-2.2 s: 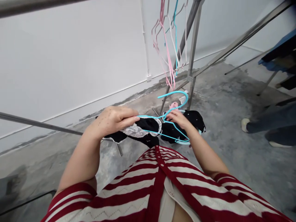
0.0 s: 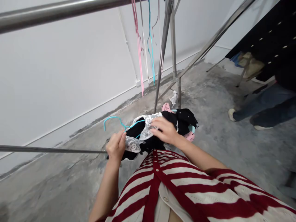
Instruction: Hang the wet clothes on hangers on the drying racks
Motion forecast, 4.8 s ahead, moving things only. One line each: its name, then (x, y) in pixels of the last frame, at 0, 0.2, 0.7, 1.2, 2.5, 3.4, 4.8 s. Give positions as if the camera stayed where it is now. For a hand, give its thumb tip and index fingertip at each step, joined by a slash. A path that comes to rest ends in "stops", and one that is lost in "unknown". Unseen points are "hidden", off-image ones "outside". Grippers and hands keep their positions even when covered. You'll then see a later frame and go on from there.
black top with white lace collar: (143, 136) (144, 134) (142, 134) (130, 144) (114, 150) (120, 153) (118, 143)
turquoise wire hanger: (127, 129) (120, 129) (116, 129) (110, 136) (100, 143) (103, 142) (88, 138)
left hand: (125, 135)/(126, 131) (113, 136)/(115, 134) (109, 134)/(111, 131) (103, 139)/(105, 136) (91, 148)/(95, 144) (95, 146)/(98, 144) (81, 144)/(84, 142)
right hand: (152, 130)/(152, 124) (166, 118)/(167, 109) (169, 114)/(165, 109) (150, 126)/(153, 123) (138, 128)/(138, 128) (140, 133)/(148, 134) (154, 125)/(156, 122)

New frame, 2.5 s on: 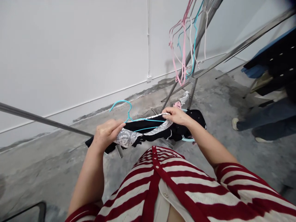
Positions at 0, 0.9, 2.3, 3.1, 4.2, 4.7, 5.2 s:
black top with white lace collar: (141, 132) (149, 135) (150, 125) (154, 135) (164, 126) (126, 132) (77, 128)
turquoise wire hanger: (130, 123) (129, 124) (119, 116) (152, 111) (140, 95) (107, 76) (60, 60)
left hand: (124, 125)/(125, 124) (128, 124)/(129, 124) (116, 120)/(117, 120) (124, 130)/(117, 117) (140, 147)/(139, 150) (136, 157)/(123, 142) (110, 147)/(111, 144)
right hand: (164, 116)/(163, 116) (168, 120)/(173, 122) (186, 113)/(186, 111) (184, 114)/(183, 116) (173, 115)/(173, 113) (113, 124)/(118, 119) outside/(16, 117)

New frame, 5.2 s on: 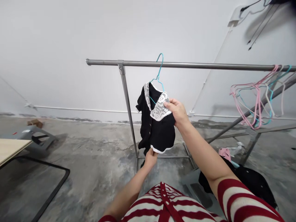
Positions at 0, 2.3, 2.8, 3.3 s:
black top with white lace collar: (155, 122) (158, 107) (162, 106) (162, 106)
turquoise wire hanger: (157, 85) (170, 84) stops
black jacket with striped collar: (247, 185) (247, 185) (247, 185) (248, 173)
left hand: (159, 149)/(159, 148) (136, 140)/(133, 142) unknown
right hand: (164, 103)/(166, 104) (199, 209)/(200, 212) (226, 190)/(226, 192) (224, 177)/(225, 179)

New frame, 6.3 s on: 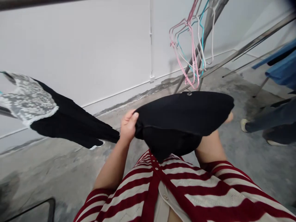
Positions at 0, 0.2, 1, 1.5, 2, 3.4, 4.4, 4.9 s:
black jacket with striped collar: (178, 122) (153, 122) (139, 133) (150, 122) (154, 127) (123, 151) (129, 133) (134, 129)
pink wire hanger: (185, 52) (185, 52) (185, 52) (185, 52) (185, 52) (184, 56) (168, 109) (161, 135)
left hand: (138, 112)/(141, 111) (108, 109)/(112, 108) (138, 116)/(141, 113) (142, 131)/(139, 128) (122, 117)/(125, 110) (115, 132)/(117, 125) (113, 109)/(117, 104) (131, 114)/(137, 109)

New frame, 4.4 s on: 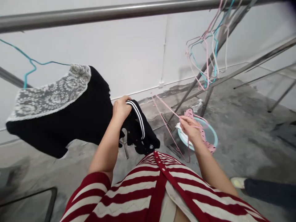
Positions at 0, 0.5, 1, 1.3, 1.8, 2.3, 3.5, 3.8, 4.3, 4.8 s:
black jacket with striped collar: (139, 129) (143, 126) (144, 118) (151, 128) (148, 127) (139, 134) (153, 121) (152, 124) (150, 130) (158, 136)
pink wire hanger: (178, 112) (169, 134) (172, 129) (178, 131) (183, 110) (186, 117) (146, 105) (154, 110) (166, 118) (171, 120)
left hand: (128, 105)/(132, 101) (143, 112)/(148, 108) (147, 126)/(152, 123) (152, 116)/(151, 112) (154, 105)/(148, 108) (144, 114)/(137, 118) (121, 115)/(120, 110) (122, 120)/(123, 114) (128, 119)/(130, 114) (130, 123)/(131, 120)

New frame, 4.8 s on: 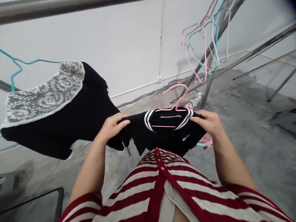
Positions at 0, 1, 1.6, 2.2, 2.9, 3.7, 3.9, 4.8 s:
black jacket with striped collar: (160, 133) (162, 129) (159, 134) (152, 119) (131, 107) (114, 92) (113, 92) (109, 94)
pink wire hanger: (172, 115) (171, 111) (156, 117) (133, 68) (109, 54) (91, 40) hidden hidden
left hand: (130, 121)/(131, 118) (141, 114)/(140, 111) (132, 111)/(130, 108) (145, 147)/(147, 142) (130, 152)/(133, 146) (145, 140)/(145, 140) unknown
right hand: (189, 117)/(190, 117) (196, 118)/(194, 117) (181, 137)/(183, 140) (133, 98)/(140, 101) (97, 79)/(110, 86) (150, 142)/(147, 139) (169, 140)/(168, 138) unknown

